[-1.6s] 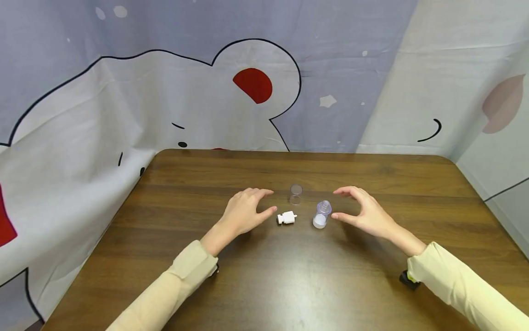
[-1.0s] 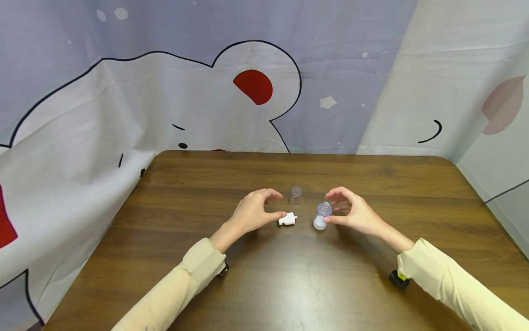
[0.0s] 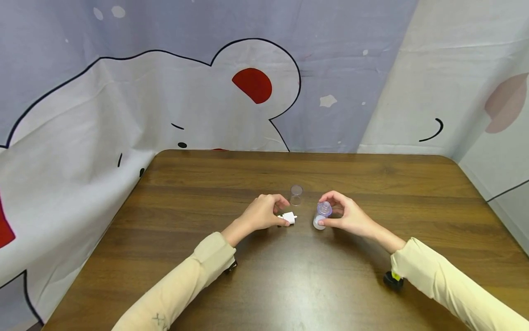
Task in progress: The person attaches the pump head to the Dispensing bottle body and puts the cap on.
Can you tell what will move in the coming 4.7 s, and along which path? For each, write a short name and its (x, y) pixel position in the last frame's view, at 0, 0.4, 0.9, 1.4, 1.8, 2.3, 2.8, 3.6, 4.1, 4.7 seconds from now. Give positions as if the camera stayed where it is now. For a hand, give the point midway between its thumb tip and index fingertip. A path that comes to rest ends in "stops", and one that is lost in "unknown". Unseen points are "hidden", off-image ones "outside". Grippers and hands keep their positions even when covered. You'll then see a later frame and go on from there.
white pump head: (288, 218) (288, 218) (288, 218) (288, 219) (288, 217) (288, 212) (289, 209) (293, 203) (299, 196) (309, 194)
left hand: (289, 214) (288, 216) (287, 217) (286, 217) (286, 216) (286, 212) (288, 209) (292, 201) (298, 194) (307, 191)

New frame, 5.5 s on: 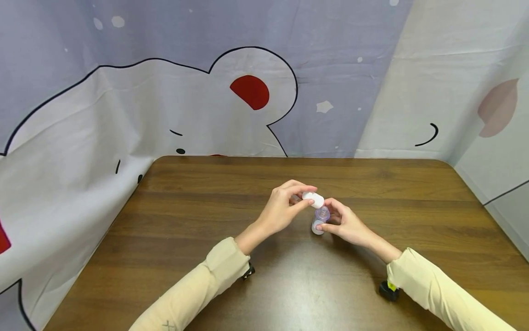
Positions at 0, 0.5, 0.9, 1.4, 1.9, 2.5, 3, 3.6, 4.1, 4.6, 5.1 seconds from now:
white pump head: (314, 200) (318, 202) (320, 203) (323, 205) stops
left hand: (314, 195) (319, 197) (322, 199) (326, 199) (327, 197) (329, 200) (331, 201) (331, 204) stops

